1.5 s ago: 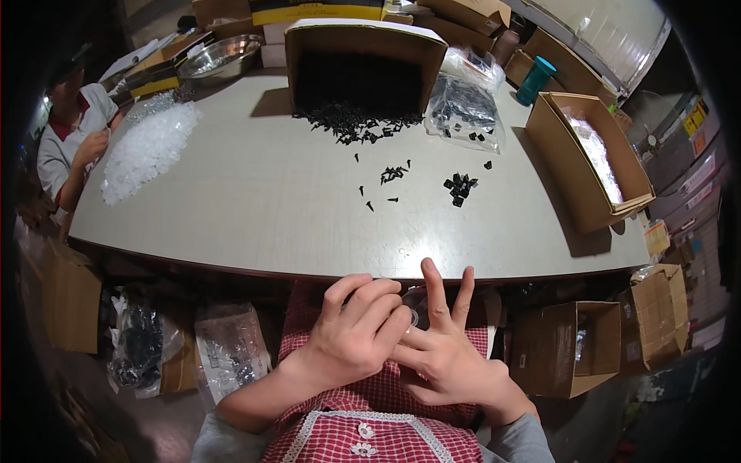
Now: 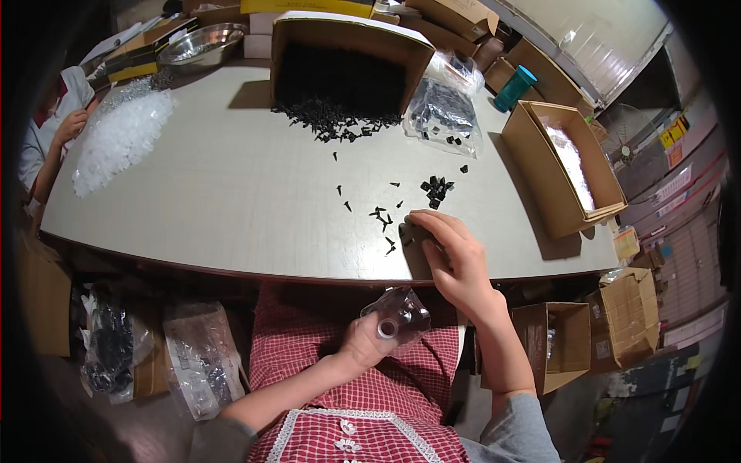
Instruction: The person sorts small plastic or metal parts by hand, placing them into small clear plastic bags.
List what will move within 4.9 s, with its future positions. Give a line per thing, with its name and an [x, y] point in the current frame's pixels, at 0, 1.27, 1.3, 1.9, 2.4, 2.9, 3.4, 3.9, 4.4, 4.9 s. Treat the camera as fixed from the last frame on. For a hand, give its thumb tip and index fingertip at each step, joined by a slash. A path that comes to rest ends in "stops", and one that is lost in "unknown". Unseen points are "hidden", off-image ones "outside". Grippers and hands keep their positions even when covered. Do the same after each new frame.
small bunch of black screws: [388, 223] [382, 218] [383, 218] [380, 212] [381, 207] [382, 202] [383, 203] hidden hidden hidden
left hand: [411, 333]/[400, 311] [419, 326]/[405, 285] [418, 326]/[405, 285] [413, 328]/[402, 293] [413, 329]/[400, 294] [411, 325]/[404, 292] [406, 326]/[396, 296] [412, 327]/[405, 301] [405, 324]/[394, 324] [403, 324]/[392, 324]
right hand: [429, 244]/[418, 217] [416, 264]/[389, 243] [416, 266]/[390, 246] [413, 245]/[390, 224] [414, 236]/[381, 218] [416, 257]/[386, 241] [415, 216]/[398, 170] [431, 290]/[394, 285] [460, 224]/[443, 191] [451, 217]/[429, 188]

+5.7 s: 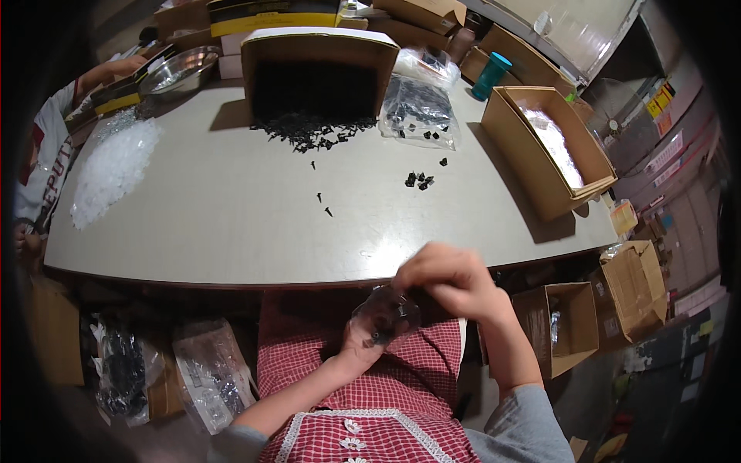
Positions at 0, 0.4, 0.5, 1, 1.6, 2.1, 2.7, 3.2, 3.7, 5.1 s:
bunch of black square clips: [418, 181] [419, 183] [419, 186] [423, 205] hidden hidden hidden hidden hidden hidden
few black square clips: hidden hidden hidden hidden hidden [434, 137] [428, 179] hidden hidden hidden
left hand: [406, 320]/[398, 313] [401, 324]/[392, 325] [401, 324]/[392, 326] [401, 323]/[391, 325] [408, 323]/[399, 315] [396, 321]/[387, 324] [396, 323]/[388, 323] [401, 315]/[391, 297] [391, 320]/[389, 309] [368, 385]/[351, 332]
right hand: [434, 279]/[404, 270] [452, 213]/[430, 188] [452, 211]/[430, 185] [450, 206]/[427, 184] [443, 257]/[416, 245] [424, 150]/[426, 142] [450, 190]/[427, 170] [447, 291]/[417, 272] [412, 349]/[379, 310] [361, 379]/[344, 357]

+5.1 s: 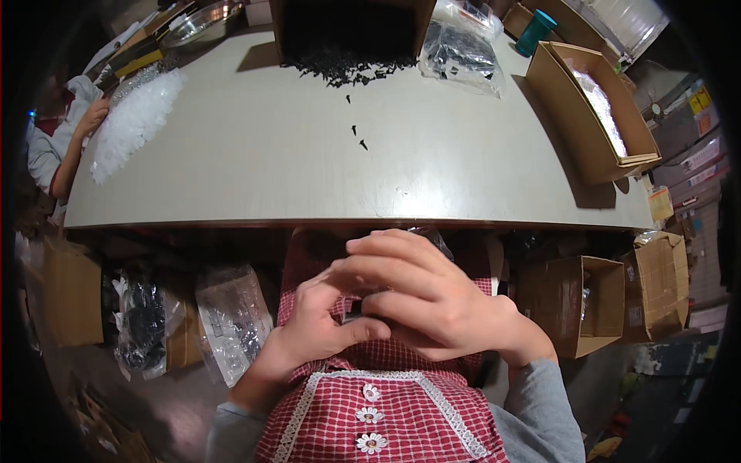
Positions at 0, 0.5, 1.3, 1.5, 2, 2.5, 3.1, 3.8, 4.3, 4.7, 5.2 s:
small clear zip bag: [353, 310] [375, 286] [451, 282] [569, 257] hidden hidden hidden hidden hidden hidden hidden
small clear zip bag: hidden hidden hidden hidden hidden hidden [555, 66] [391, 66] [403, 73] [381, 78] [401, 76]
left hand: [392, 338]/[379, 277] [359, 281]/[362, 272] [424, 262]/[423, 259] [399, 199]/[398, 201] [387, 173]/[384, 172] [397, 173]/[398, 170] [430, 140]/[420, 104] [385, 52]/[387, 58] [398, 57]/[392, 66] [402, 80]/[382, 77] [402, 61]/[404, 70]
right hand: [385, 331]/[370, 303] [390, 295]/[391, 276] [479, 299]/[490, 287] [578, 288]/[577, 284] [635, 146]/[631, 134] [606, 97]/[611, 104] [569, 63]/[566, 58] [409, 82]/[410, 85] [414, 85]/[410, 89] [437, 85]/[421, 57] [425, 87]/[424, 70]

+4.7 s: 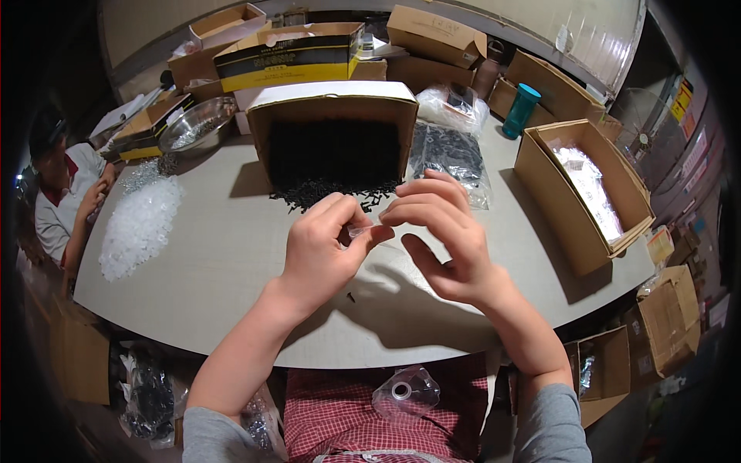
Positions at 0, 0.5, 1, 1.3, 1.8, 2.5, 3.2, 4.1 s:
clear plastic funnel: [405, 392] [405, 392] [405, 392] [405, 392] [405, 392] [405, 392] [405, 392] [417, 373]
small clear zip bag: [360, 231] [379, 228] [377, 208] [358, 196] [351, 209] [349, 218] [330, 219] hidden
left hand: [381, 231]/[362, 231] [378, 216]/[383, 217] [353, 200]/[356, 187] [329, 179]/[317, 161] [337, 204]/[334, 200] [347, 214]/[342, 210] [326, 223]/[314, 226] [428, 388]/[417, 372]
right hand: [414, 237]/[395, 218] [404, 236]/[400, 223] [420, 232]/[388, 224] [428, 246]/[379, 223] [402, 241]/[366, 227] [384, 257]/[349, 234] [375, 239]/[350, 229] [359, 334]/[366, 263]

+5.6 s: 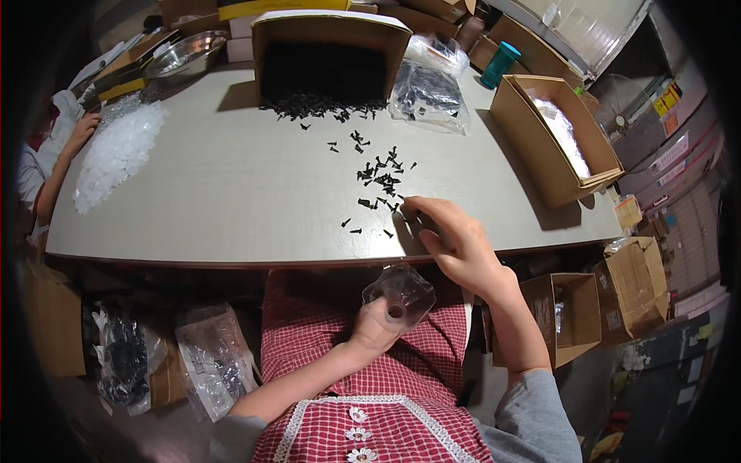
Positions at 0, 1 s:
right hand: [424, 237]/[409, 201] [440, 236]/[408, 209]

